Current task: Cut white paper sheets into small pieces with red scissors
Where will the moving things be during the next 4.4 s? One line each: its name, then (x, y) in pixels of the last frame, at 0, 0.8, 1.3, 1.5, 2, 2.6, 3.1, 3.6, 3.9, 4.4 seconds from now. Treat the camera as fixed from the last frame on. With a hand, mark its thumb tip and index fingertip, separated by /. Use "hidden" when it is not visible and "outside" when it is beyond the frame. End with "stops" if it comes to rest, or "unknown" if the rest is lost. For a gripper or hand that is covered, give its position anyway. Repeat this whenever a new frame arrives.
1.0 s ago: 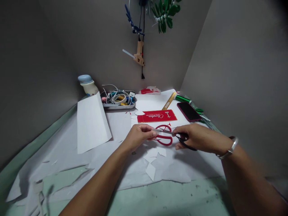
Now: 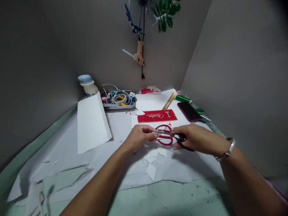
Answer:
black-handled scissors: (176, 136) (176, 137) (174, 138) (174, 137) (174, 137) (170, 131) (172, 125) (177, 118) (178, 120) (184, 117)
red card with white back: (157, 116) (157, 116) (157, 116) (157, 116) (157, 116) (157, 116) (157, 116) (157, 116) (159, 116) (157, 100)
small white diamond paper template: (157, 133) (156, 133) (156, 134) (156, 134) (156, 134) (159, 136) (166, 129) (167, 120) (169, 120) (175, 117)
small white diamond paper cutout: (157, 133) (156, 133) (156, 134) (157, 134) (156, 134) (158, 137) (158, 151) (153, 152) stops
left hand: (159, 135)/(158, 134) (158, 136)/(157, 134) (160, 138)/(158, 136) (159, 137)/(158, 135) (159, 138)/(158, 136) (160, 139)/(157, 137) (161, 147)/(158, 150) (142, 128)/(141, 122) (139, 127)/(139, 116) (135, 113)/(138, 111)
right hand: (176, 147)/(173, 142) (178, 143)/(173, 142) (176, 145)/(173, 143) (175, 144)/(171, 142) (176, 143)/(171, 142) (164, 136)/(162, 131) (168, 133)/(166, 129) (171, 120)/(172, 118) (172, 120)/(173, 117) (176, 118)/(179, 114)

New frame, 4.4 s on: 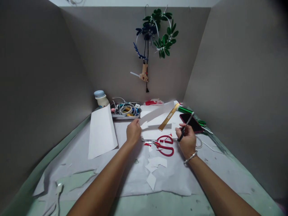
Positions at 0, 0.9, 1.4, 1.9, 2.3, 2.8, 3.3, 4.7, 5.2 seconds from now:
black-handled scissors: (184, 129) (165, 139) (173, 137) (171, 136) (178, 137) (167, 139) (169, 136) (170, 137) (171, 137)
red card with white back: (158, 114) (154, 119) (150, 121) (155, 120) (150, 116) (156, 119) (155, 122) (158, 120) (158, 120)
small white diamond paper template: (176, 128) (158, 138) hidden hidden hidden (157, 136) stops
left hand: (140, 123)/(143, 122) (156, 137)/(156, 134) (152, 134)/(152, 131) (154, 136)/(155, 131) (151, 133)/(151, 129) (156, 137)/(158, 131) (158, 139)/(159, 134) stops
right hand: (177, 129)/(180, 126) (160, 139)/(161, 134) (165, 136)/(168, 134) (160, 137)/(163, 131) (168, 134)/(172, 132) (159, 138)/(162, 135) (160, 136)/(164, 136) (162, 136)/(166, 134) (163, 136)/(166, 134)

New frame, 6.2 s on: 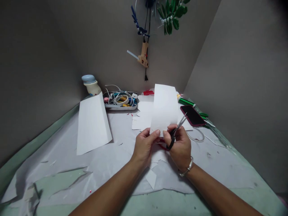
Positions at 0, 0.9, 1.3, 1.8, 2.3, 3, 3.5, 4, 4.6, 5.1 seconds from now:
black-handled scissors: (174, 133) (173, 133) (170, 134) (173, 139) (171, 139) (171, 139) (170, 140) (169, 139) stops
red card with white back: (165, 109) (165, 108) (155, 104) (150, 104) (158, 105) (158, 104) (158, 104) (159, 104) (158, 106) (157, 108)
small white diamond paper template: (158, 130) (157, 129) (149, 124) (146, 122) (151, 125) stops
left hand: (160, 131)/(160, 129) (160, 131)/(162, 129) (152, 125)/(153, 123) (147, 123)/(148, 120) (151, 126)/(154, 123) stops
right hand: (165, 133)/(169, 130) (165, 134)/(168, 130) (159, 137)/(162, 134) (167, 146)/(171, 149) (165, 147)/(169, 149) (164, 147)/(168, 149) (164, 147)/(167, 148) (163, 146)/(168, 148) stops

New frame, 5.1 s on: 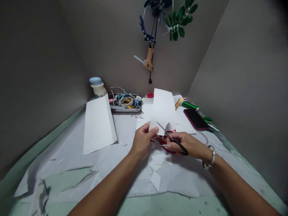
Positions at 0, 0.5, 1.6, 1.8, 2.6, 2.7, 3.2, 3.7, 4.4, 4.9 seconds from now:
black-handled scissors: (172, 139) (173, 140) (181, 140) (185, 141) (180, 142) (179, 142) (175, 140) (172, 131) (176, 130) (175, 130)
red card with white back: (163, 110) (162, 114) (163, 118) (165, 116) (163, 125) (164, 125) (165, 121) (175, 118) hidden hidden
small white diamond paper template: (157, 128) (157, 128) (162, 135) (163, 136) (161, 138) (161, 138) (161, 139) (162, 137) (165, 132) (162, 131)
left hand: (159, 128)/(160, 124) (159, 128)/(160, 122) (164, 133)/(160, 120) (165, 135)/(161, 122) (163, 137)/(160, 123) (163, 138)/(160, 123) (164, 140)/(159, 124) (165, 139)/(161, 122) (167, 136)/(167, 135) (165, 136)/(162, 139)
right hand: (166, 146)/(172, 149) (167, 147)/(169, 148) (179, 150)/(175, 142) (183, 153)/(177, 142) (178, 153)/(175, 143) (177, 153)/(174, 144) (172, 146)/(172, 142) (168, 140)/(167, 131) (170, 135)/(171, 127) (168, 136)/(170, 128)

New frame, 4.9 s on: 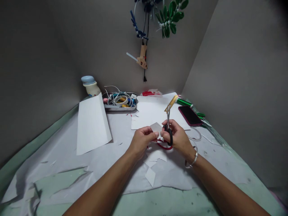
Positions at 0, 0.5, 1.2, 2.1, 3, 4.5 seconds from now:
black-handled scissors: (169, 128) (167, 129) (177, 135) (173, 137) stops
right hand: (162, 133)/(163, 125) (161, 135)/(162, 127) (173, 146)/(170, 137) (169, 149)/(168, 142) (169, 147)/(170, 144) (167, 147)/(170, 146)

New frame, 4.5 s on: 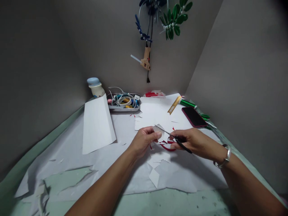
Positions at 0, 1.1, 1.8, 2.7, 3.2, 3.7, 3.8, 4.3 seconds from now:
black-handled scissors: (176, 139) (169, 135) (172, 129) (174, 128) stops
small white diamond paper template: (159, 131) (162, 140) (164, 134) (162, 131) stops
left hand: (162, 134)/(160, 137) (165, 142)/(162, 145) (166, 138)/(164, 139) (165, 136)/(163, 134) (165, 136)/(165, 133) (164, 133)/(164, 133) stops
right hand: (171, 147)/(174, 146) (168, 143)/(164, 137) (168, 137)/(166, 129) (167, 133)/(168, 126) stops

